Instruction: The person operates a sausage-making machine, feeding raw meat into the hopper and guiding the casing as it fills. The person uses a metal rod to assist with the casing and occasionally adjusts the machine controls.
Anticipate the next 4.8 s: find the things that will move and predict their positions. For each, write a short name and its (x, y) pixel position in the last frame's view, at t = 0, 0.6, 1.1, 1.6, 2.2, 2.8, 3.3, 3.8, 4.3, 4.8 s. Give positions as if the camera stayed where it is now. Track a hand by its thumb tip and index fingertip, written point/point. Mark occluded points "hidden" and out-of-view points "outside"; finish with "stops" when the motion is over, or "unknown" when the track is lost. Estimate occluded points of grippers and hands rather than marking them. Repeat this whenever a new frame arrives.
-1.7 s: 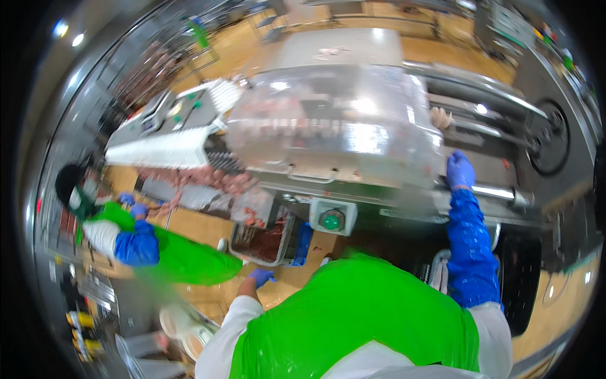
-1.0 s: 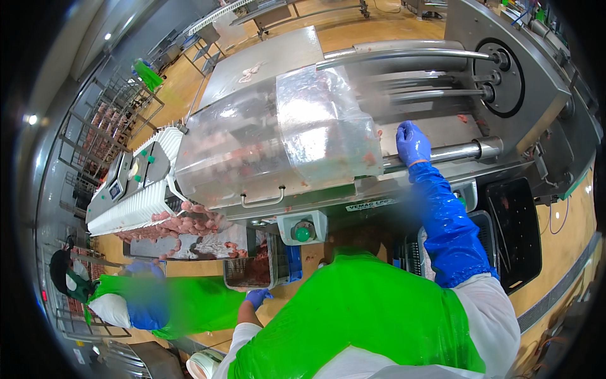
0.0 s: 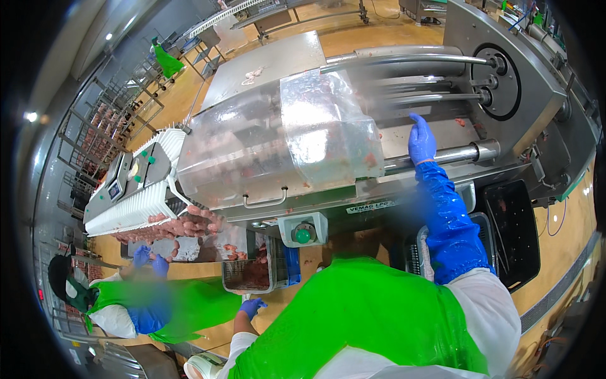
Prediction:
white sausage casing on a stick: hidden hidden (426, 259) (426, 259) (426, 259) (426, 259) (426, 259) (426, 259) (440, 273) (446, 270)
left hand: (260, 298)/(265, 303) (264, 280)/(268, 283) (256, 298)/(257, 303) (265, 281)/(266, 283) (275, 281)/(273, 284) (260, 290)/(261, 291) (248, 286)/(247, 286) (247, 294)/(246, 298) (247, 297)/(247, 302) (270, 289)/(273, 289)
right hand: (414, 125)/(412, 112) (422, 142)/(425, 131) (454, 208)/(467, 200) (456, 208)/(471, 200) (462, 211)/(480, 203) (458, 243)/(475, 235) (449, 308)/(451, 311) (431, 315)/(432, 316) (408, 321)/(409, 321) (414, 313)/(417, 314)

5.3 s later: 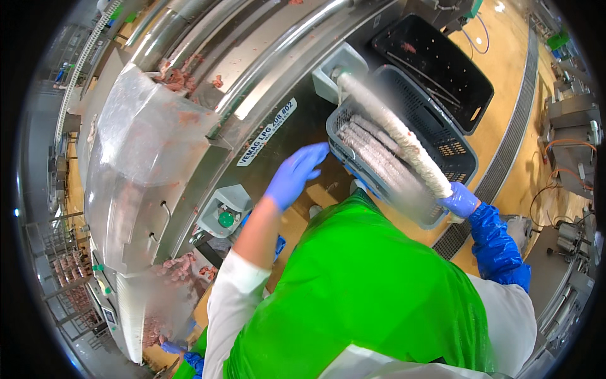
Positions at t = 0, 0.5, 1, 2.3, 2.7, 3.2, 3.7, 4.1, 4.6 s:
white sausage casing on a stick: (398, 133) (378, 121) (397, 108) (416, 109) (421, 112) (406, 118) (416, 125) (395, 132) (396, 127)
left hand: (315, 153)/(325, 146) (340, 69)/(351, 75) (312, 48)/(332, 50) (352, 45)/(369, 48) (383, 60)/(399, 67) (293, 40)/(317, 45) (274, 128)/(274, 130) (341, 84)/(356, 88) (329, 68)/(343, 69)
right hand: (437, 203)/(434, 197) (419, 185)/(413, 173) (436, 166)/(430, 157) (443, 170)/(439, 157) (440, 168)/(434, 157) (439, 173)/(433, 161) (442, 181)/(437, 168) (435, 180)/(430, 167) (438, 178)/(431, 166)

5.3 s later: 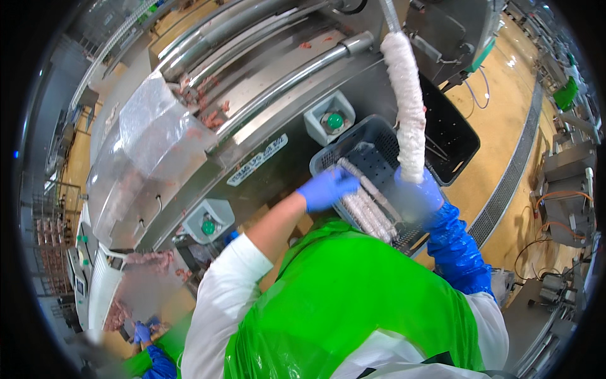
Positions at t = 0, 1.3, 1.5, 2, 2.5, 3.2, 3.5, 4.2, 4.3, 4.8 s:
white sausage casing on a stick: (409, 102) (414, 154) (399, 160) (382, 171) (394, 170) (400, 162) (401, 159) (407, 167) (399, 168) (396, 169)
left hand: (357, 186)/(355, 178) (339, 136)/(339, 129) (337, 117)/(349, 101) (345, 107)/(362, 119) (349, 94)/(368, 107) (351, 81)/(371, 90) (357, 80)/(374, 91) (367, 99)/(382, 107) (356, 91)/(370, 99) (352, 94)/(368, 103)
right hand: (397, 180)/(396, 178) (484, 187)/(483, 173) (445, 216)/(442, 204) (419, 237)/(419, 225) (423, 232)/(423, 217) (429, 228)/(428, 214) (428, 225)/(427, 210) (429, 227)/(429, 214) (427, 228)/(427, 214) (425, 230)/(425, 215)

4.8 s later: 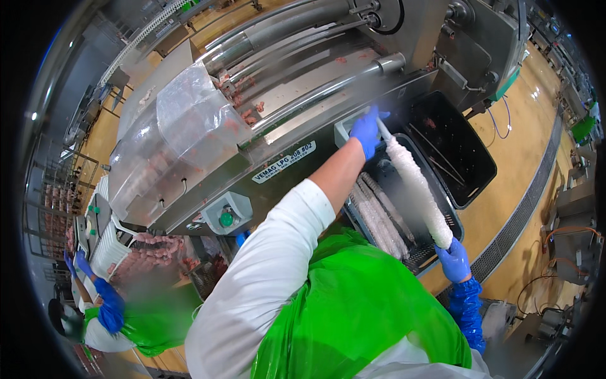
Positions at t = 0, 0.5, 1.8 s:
white sausage casing on a stick: (416, 186) (412, 193) (357, 180)
left hand: (383, 111)/(396, 121) (382, 134)/(394, 145) (276, 180)/(275, 169)
right hand: (436, 247)/(438, 233) (433, 250)/(435, 236) (434, 197)/(424, 184)

